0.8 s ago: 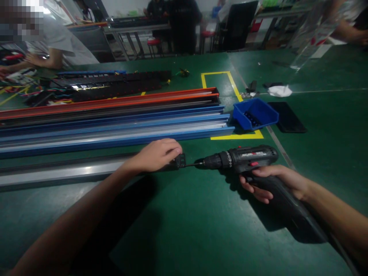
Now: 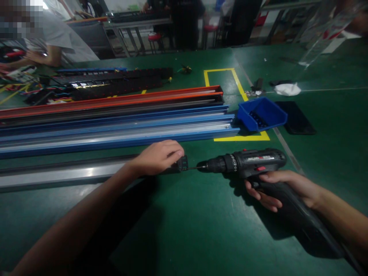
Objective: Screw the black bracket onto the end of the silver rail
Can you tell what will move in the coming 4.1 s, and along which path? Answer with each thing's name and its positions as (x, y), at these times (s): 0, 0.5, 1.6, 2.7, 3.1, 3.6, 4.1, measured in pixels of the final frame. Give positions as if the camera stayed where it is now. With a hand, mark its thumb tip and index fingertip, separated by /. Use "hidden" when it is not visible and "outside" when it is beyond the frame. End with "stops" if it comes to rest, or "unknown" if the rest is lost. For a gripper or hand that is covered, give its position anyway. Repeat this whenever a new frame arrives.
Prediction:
right hand: (260, 178)/(248, 188) (260, 178)/(250, 188) (260, 177)/(248, 188) (260, 178)/(249, 187) (261, 178)/(248, 187) (263, 184)/(243, 186) (265, 189)/(251, 193)

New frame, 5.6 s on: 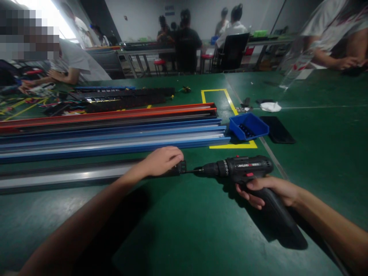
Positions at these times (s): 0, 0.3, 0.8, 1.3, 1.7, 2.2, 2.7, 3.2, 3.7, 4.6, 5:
right hand: (249, 187)/(239, 192) (249, 186)/(239, 191) (248, 185)/(238, 190) (247, 181)/(239, 188) (246, 180)/(239, 187) stops

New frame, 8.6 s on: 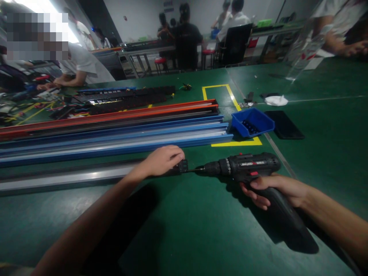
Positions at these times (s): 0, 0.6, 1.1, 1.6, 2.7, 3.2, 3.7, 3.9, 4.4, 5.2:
right hand: (253, 186)/(246, 192) (253, 187)/(245, 192) (253, 185)/(244, 191) (252, 185)/(243, 191) (250, 180)/(244, 188) (250, 179)/(242, 187) (251, 179)/(242, 187) (250, 179)/(241, 187) stops

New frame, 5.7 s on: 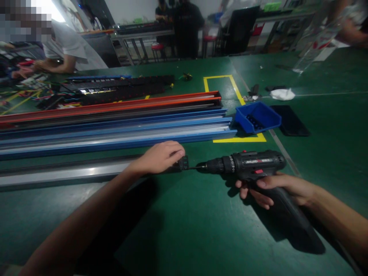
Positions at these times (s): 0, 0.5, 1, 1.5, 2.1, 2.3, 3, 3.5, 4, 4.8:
right hand: (258, 184)/(239, 183) (259, 186)/(245, 190) (258, 184)/(250, 194) (259, 186)/(252, 192) (257, 185)/(249, 191) (256, 183)/(247, 191) (258, 183)/(246, 190) (257, 181)/(245, 188) (256, 178)/(245, 186) (255, 177)/(244, 184)

